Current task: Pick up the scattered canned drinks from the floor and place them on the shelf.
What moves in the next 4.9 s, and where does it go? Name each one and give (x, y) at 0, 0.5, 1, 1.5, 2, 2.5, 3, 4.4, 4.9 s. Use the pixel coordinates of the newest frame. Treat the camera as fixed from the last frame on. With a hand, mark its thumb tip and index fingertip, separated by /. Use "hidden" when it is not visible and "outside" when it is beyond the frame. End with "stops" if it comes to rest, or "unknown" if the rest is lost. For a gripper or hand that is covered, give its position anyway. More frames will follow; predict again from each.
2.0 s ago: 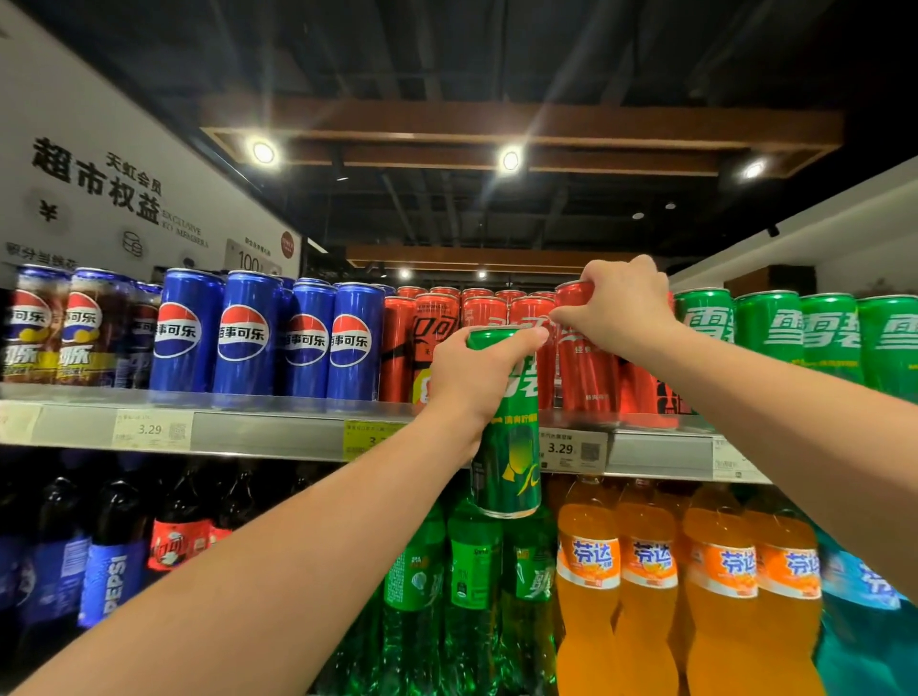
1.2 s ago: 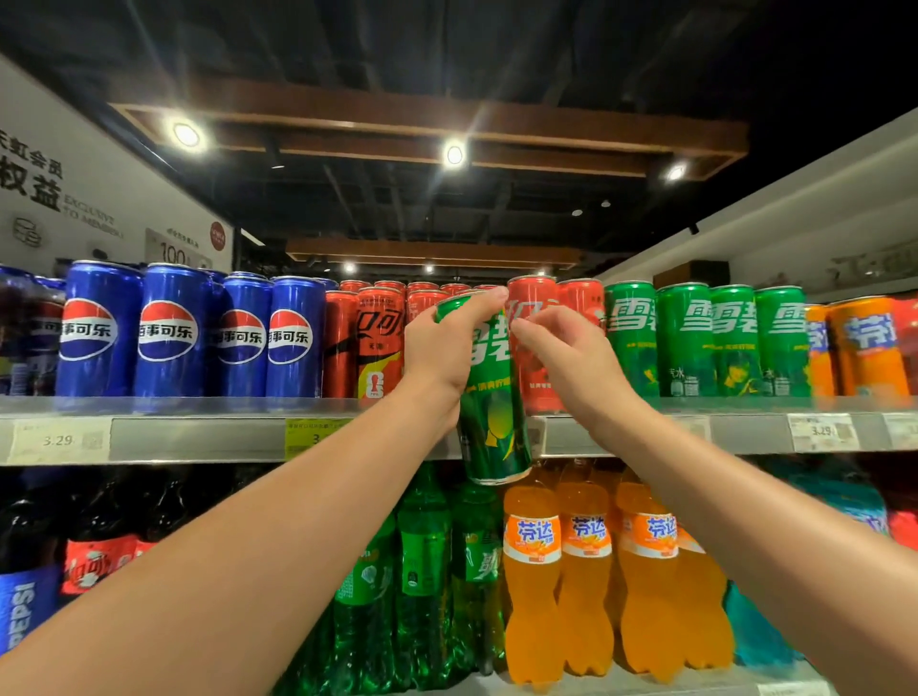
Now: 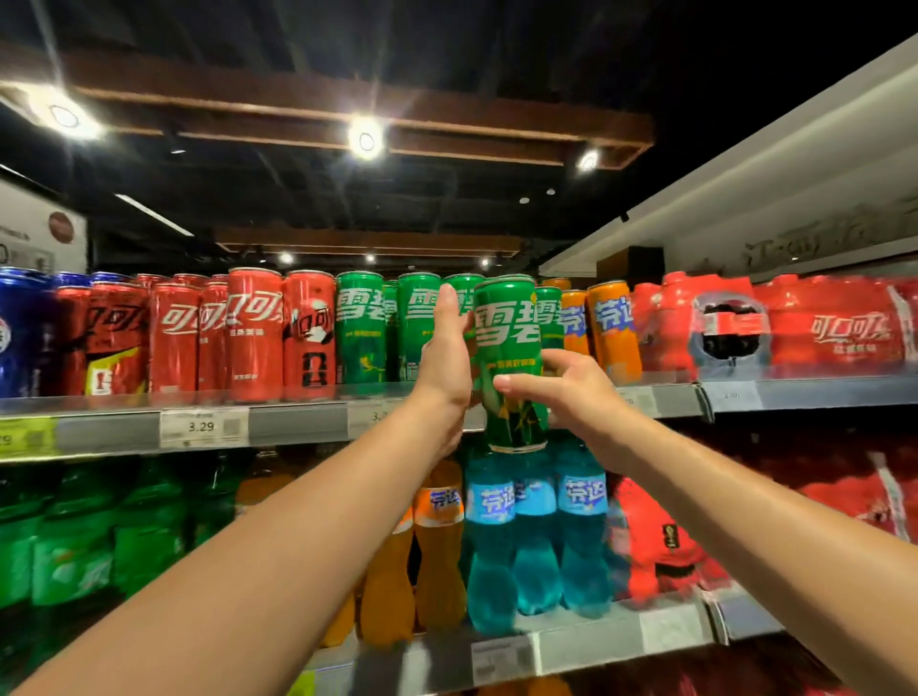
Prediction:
green Sprite can: (509, 363) (561, 318) (595, 308) (590, 313) (584, 316) (568, 330) (564, 329) (556, 328) (556, 328)
left hand: (449, 284)/(498, 312) (497, 297)/(533, 321) (542, 291)/(573, 315) (545, 295)/(567, 320) (547, 294)/(563, 321) (546, 299)/(559, 327) (543, 300)/(550, 324) (550, 336)/(538, 359) (487, 424)/(458, 414)
right hand: (487, 374)/(505, 353) (540, 329)/(543, 322) (576, 317)/(576, 310) (569, 320)/(570, 314) (564, 324)/(566, 318) (549, 337)/(554, 335) (553, 342)/(552, 339) (560, 370)/(580, 374) (523, 441)/(557, 439)

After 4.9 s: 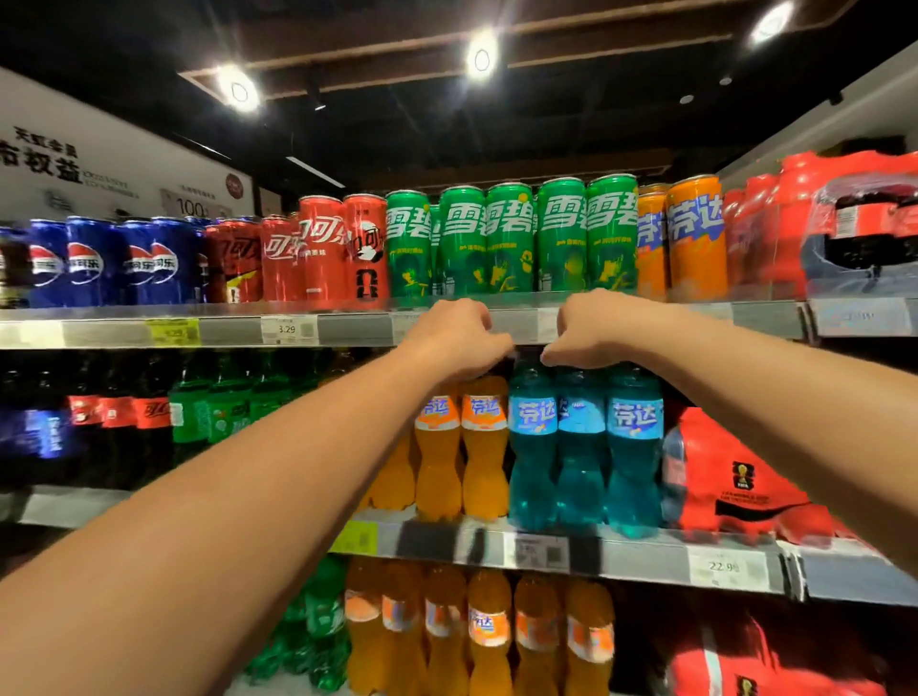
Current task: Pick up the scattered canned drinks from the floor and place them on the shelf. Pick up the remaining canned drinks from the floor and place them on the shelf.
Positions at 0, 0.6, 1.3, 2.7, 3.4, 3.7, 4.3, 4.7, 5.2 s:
left hand: (508, 332)/(489, 324) (142, 553)/(139, 529) outside outside outside outside outside outside outside
right hand: (546, 351)/(578, 350) (218, 523)/(246, 524) outside outside outside outside outside outside outside

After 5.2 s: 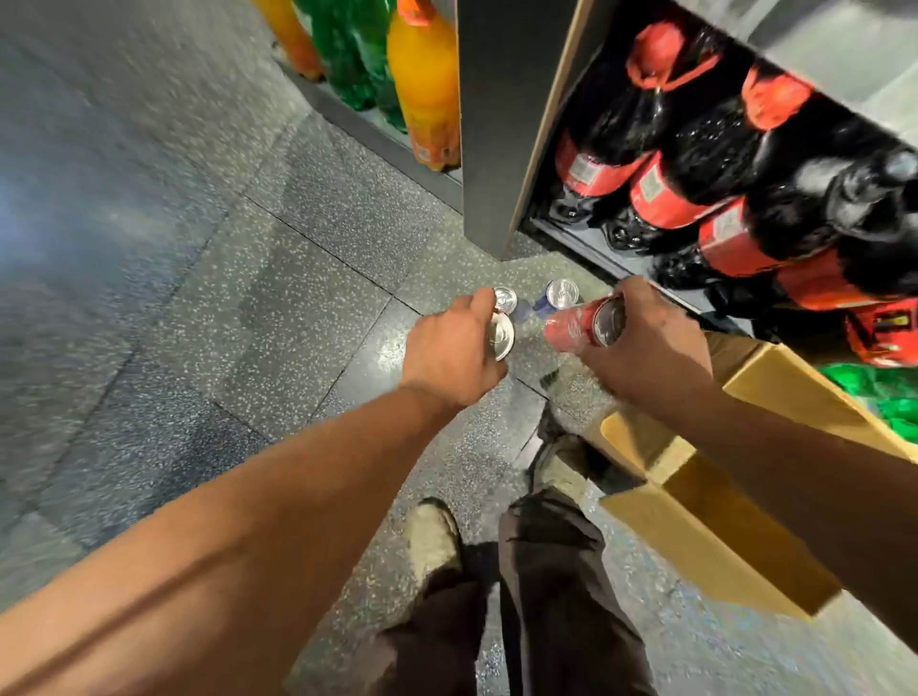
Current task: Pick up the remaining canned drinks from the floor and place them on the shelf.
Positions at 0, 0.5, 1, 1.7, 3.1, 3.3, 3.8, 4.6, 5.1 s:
red Coca-Cola can: (585, 326) (829, 178) hidden hidden hidden hidden hidden hidden hidden
blue Pepsi can: (499, 336) (510, 196) hidden hidden hidden hidden hidden hidden hidden
left hand: (507, 356)/(485, 313) (551, 278)/(507, 67) unknown
right hand: (581, 343)/(612, 309) (770, 227)/outside unknown

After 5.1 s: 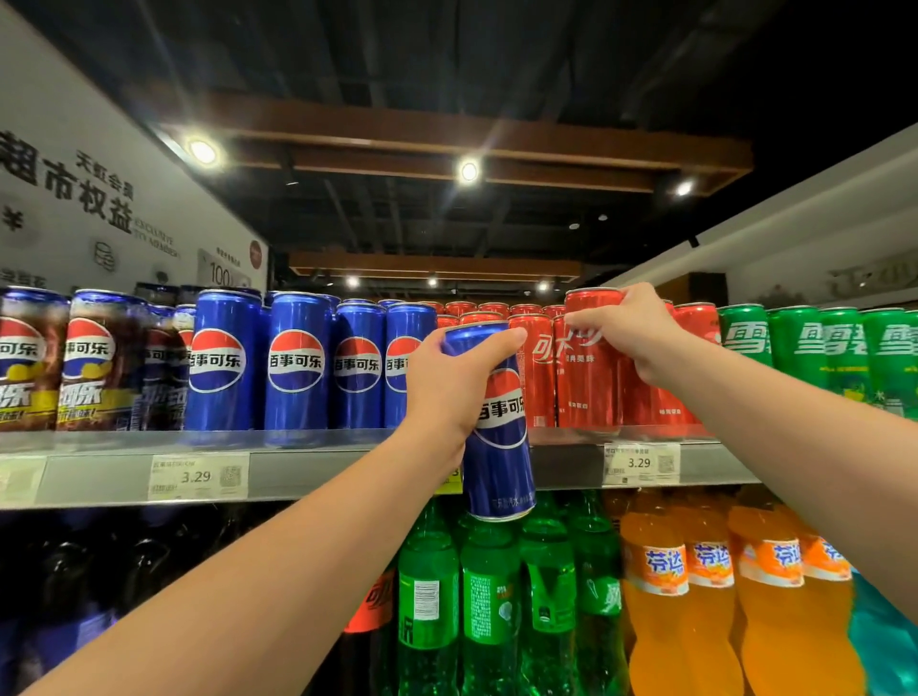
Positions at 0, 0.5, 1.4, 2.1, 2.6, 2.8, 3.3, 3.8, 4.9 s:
blue Pepsi can: (491, 422) (481, 434) (481, 416) (409, 347) (370, 345) (359, 346) (352, 349) (353, 357) (349, 366)
left hand: (521, 329)/(480, 327) (509, 347)/(472, 347) (507, 330)/(472, 331) (314, 253)/(369, 298) (269, 315)/(318, 353) (275, 322)/(323, 359) (265, 323)/(317, 367) (289, 325)/(321, 387) (301, 332)/(324, 387)
right hand: (562, 311)/(607, 299) (557, 318)/(593, 311) (576, 313)/(599, 302) (384, 371)/(397, 342) (339, 364)/(370, 337) (330, 361)/(361, 339) (327, 362)/(358, 348) (326, 370)/(361, 354) (354, 387)/(370, 385)

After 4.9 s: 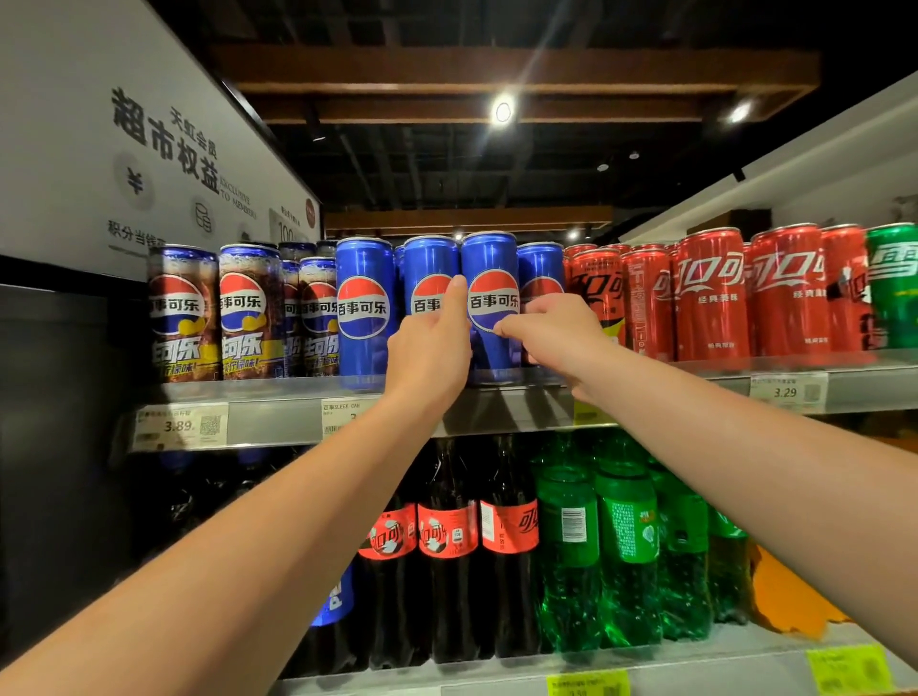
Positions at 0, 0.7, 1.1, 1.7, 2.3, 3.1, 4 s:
left hand: (459, 272)/(477, 328) (502, 394)/(482, 432) (514, 577)/(504, 606) outside outside outside outside
right hand: (496, 328)/(505, 326) (589, 409)/(585, 400) (602, 552)/(594, 540) outside outside outside outside

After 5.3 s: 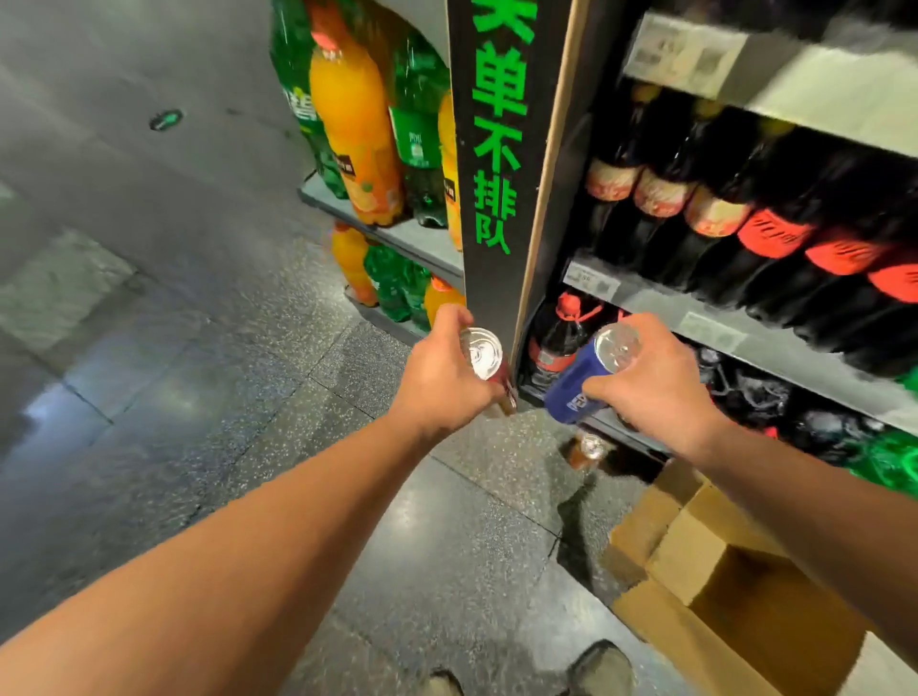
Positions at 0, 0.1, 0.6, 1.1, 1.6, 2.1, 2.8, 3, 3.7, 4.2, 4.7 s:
blue Pepsi can: (591, 373) (609, 350) outside hidden hidden hidden hidden hidden hidden hidden hidden
red, yellow and black Coca-Cola can: (489, 370) (484, 351) hidden hidden hidden hidden hidden hidden hidden hidden hidden
left hand: (511, 398)/(475, 325) (504, 376)/(465, 297) outside unknown
right hand: (584, 383)/(609, 336) (597, 356)/(638, 305) outside unknown

